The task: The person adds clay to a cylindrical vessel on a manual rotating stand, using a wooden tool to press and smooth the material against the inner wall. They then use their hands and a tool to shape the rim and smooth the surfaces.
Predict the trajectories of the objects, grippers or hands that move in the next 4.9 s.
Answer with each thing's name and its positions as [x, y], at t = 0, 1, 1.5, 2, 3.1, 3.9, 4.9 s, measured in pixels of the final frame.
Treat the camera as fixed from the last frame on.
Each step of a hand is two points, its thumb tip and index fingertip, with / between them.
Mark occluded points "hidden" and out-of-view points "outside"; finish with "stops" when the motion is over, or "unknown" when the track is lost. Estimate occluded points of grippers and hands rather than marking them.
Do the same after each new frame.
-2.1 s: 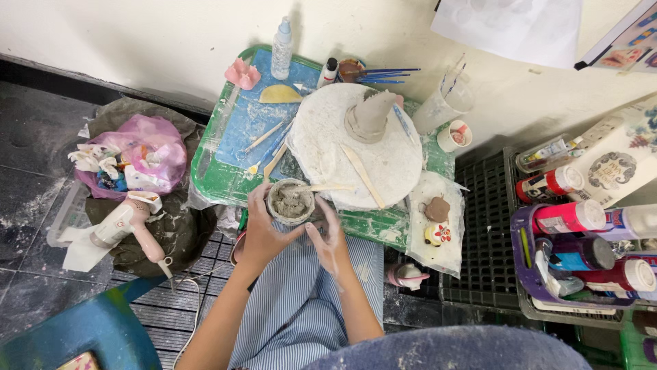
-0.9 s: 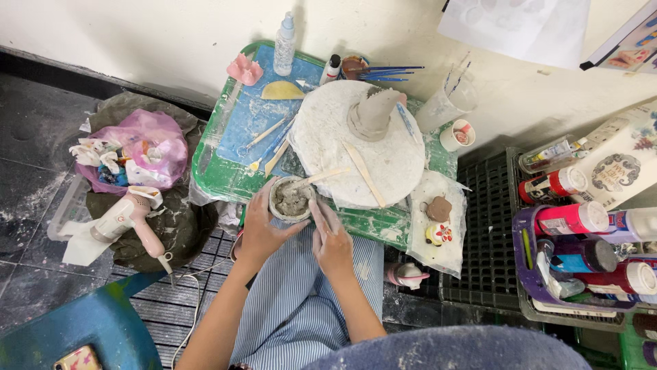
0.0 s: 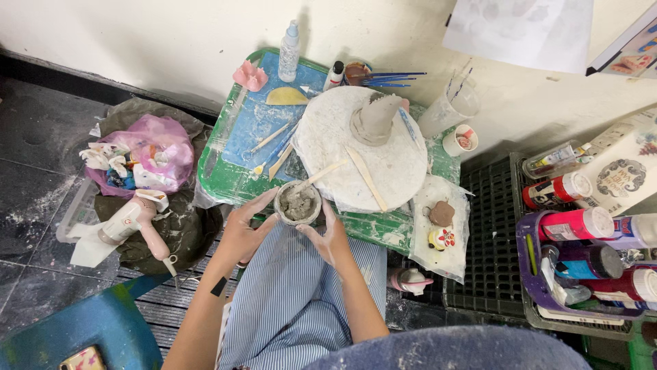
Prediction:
left hand: [278, 218]/[276, 189] [281, 211]/[277, 197] [290, 212]/[281, 211] [293, 230]/[266, 195] [295, 224]/[263, 198] [293, 223]/[266, 213] [266, 208]/[256, 188]
right hand: [297, 226]/[316, 191] [300, 227]/[318, 194] [299, 228]/[318, 196] [298, 226]/[310, 186] [394, 215]/[380, 217] [296, 225]/[318, 189] [296, 224]/[318, 189]

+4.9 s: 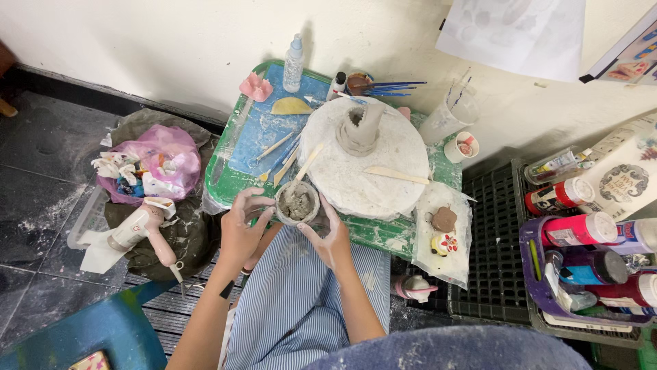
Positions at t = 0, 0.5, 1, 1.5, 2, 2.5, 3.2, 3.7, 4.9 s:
small cup of grey clay slip: [297, 203] [297, 205] [297, 204] [297, 204] [298, 202] [297, 203] [299, 204] [298, 246] [323, 269]
clay-coated wooden spatula: [307, 165] [307, 165] [307, 165] [307, 165] [307, 165] [307, 165] [307, 165] [338, 208] [412, 235]
left hand: [270, 211]/[261, 191] [270, 208]/[263, 182] [278, 212]/[266, 195] [303, 230]/[281, 182] [298, 228]/[279, 188] [299, 227]/[278, 192] [303, 232]/[268, 187] [310, 272]/[296, 220] [312, 298]/[332, 240]
right hand: [299, 227]/[321, 193] [300, 227]/[320, 192] [299, 226]/[321, 193] [301, 226]/[320, 190] [305, 225]/[323, 196] [305, 227]/[322, 201] [308, 227]/[323, 209] [329, 235]/[328, 205] [385, 245]/[384, 245]

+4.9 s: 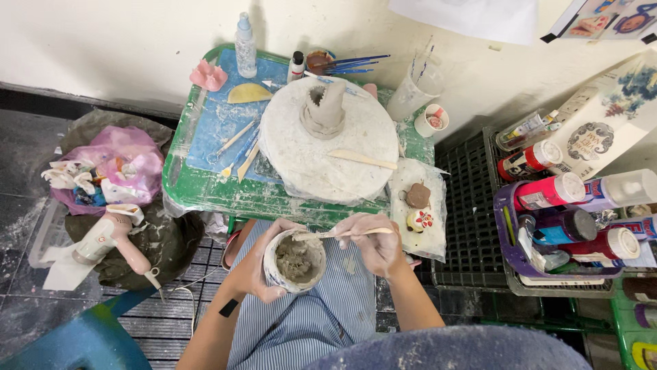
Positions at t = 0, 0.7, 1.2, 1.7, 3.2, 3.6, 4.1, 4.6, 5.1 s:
small cup of grey clay slip: [295, 261] [297, 242] [294, 244] [303, 257] [318, 189] [315, 178] [326, 186] [330, 187] [335, 192]
clay-coated wooden spatula: [344, 233] [347, 245] [344, 234] [339, 238] [388, 206] [390, 189] [392, 188] [393, 197] [386, 205]
left hand: [285, 293]/[302, 229] [316, 264]/[283, 217] [310, 270]/[283, 217] [318, 284]/[291, 233] [333, 213]/[302, 165] [325, 206]/[301, 152] [334, 217]/[314, 159] [339, 218]/[322, 159] [335, 225]/[328, 164]
right hand: [355, 230]/[354, 230] [355, 238]/[359, 234] [359, 221]/[362, 221] [338, 227]/[344, 231] [399, 203]/[400, 199] [401, 188]/[400, 184] [405, 185]/[403, 183] [406, 190]/[405, 188] [402, 196]/[398, 197]

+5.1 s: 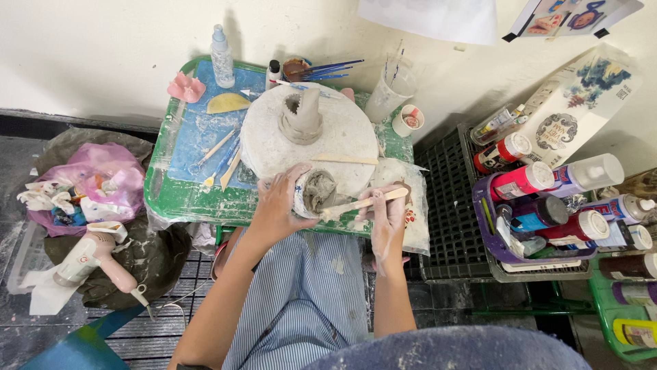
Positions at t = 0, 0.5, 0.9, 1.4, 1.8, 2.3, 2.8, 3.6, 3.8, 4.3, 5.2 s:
small cup of grey clay slip: [314, 193] [314, 192] [308, 187] [305, 186] [304, 185] [304, 186] [304, 186] [301, 189] [301, 189] [308, 187] [311, 193]
clay-coated wooden spatula: [364, 202] [375, 194] [347, 203] [363, 201] [334, 202] [336, 198] [336, 197] [364, 189] [352, 177] [344, 198] [343, 196]
left hand: [317, 225]/[305, 167] [323, 219]/[306, 164] [318, 216]/[296, 162] [314, 216]/[291, 161] [313, 213]/[287, 160] [313, 214]/[289, 160] [314, 214]/[289, 160] [310, 218]/[293, 160] [307, 220]/[293, 161] [316, 217]/[294, 161] [318, 222]/[300, 167]
right hand: [378, 192]/[375, 194] [393, 188]/[389, 189] [362, 203]/[363, 207] [367, 206]/[374, 207] [347, 215]/[352, 216] [346, 209]/[346, 202] [351, 214]/[348, 207] [377, 185]/[378, 185] [356, 173]/[356, 172] [346, 189]/[348, 192] [351, 195]/[350, 195]

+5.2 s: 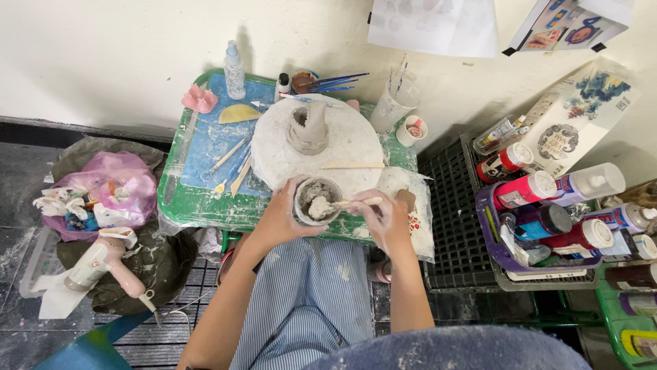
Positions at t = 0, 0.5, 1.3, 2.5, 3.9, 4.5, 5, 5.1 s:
clay-coated wooden spatula: [349, 205] [337, 203] [376, 194] [346, 196] [363, 195] [364, 198] [347, 195] [348, 199]
left hand: [324, 230]/[307, 176] [325, 230]/[309, 176] [325, 231]/[309, 176] [327, 232]/[312, 179] [330, 237]/[316, 181] stops
right hand: [357, 203]/[355, 203] [346, 209]/[341, 204] [391, 189]/[380, 189] [357, 192]/[351, 198] [379, 183]/[368, 191] [377, 186]/[371, 191] [354, 187]/[351, 190] [364, 178]/[360, 192]

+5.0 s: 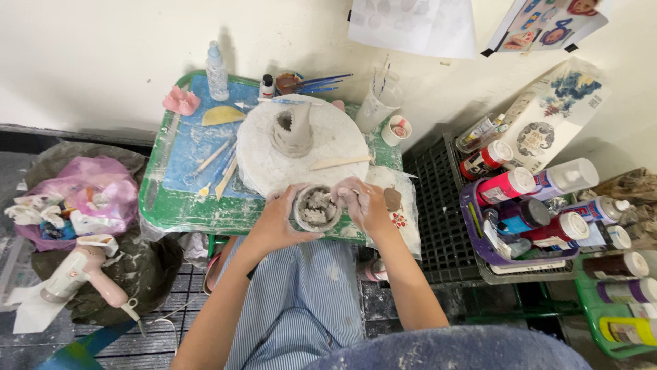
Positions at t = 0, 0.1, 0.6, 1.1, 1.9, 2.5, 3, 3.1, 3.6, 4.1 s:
clay-coated wooden spatula: [337, 195] [338, 199] [339, 218] [348, 192] [339, 191] [341, 199] [345, 200] [339, 199] [332, 199] [330, 216]
left hand: [317, 239]/[308, 188] [320, 239]/[307, 187] [326, 234]/[302, 186] [325, 234]/[300, 185] [320, 237]/[302, 186] [319, 234]/[301, 185] [314, 231]/[298, 179] stops
right hand: [343, 187]/[340, 191] [352, 178]/[349, 192] [377, 198]/[359, 215] [378, 165]/[367, 178] [352, 179]/[347, 183] [352, 191]/[347, 196] [366, 198]/[357, 199] [350, 195]/[345, 198] [350, 206]/[347, 209] [339, 222]/[340, 224]

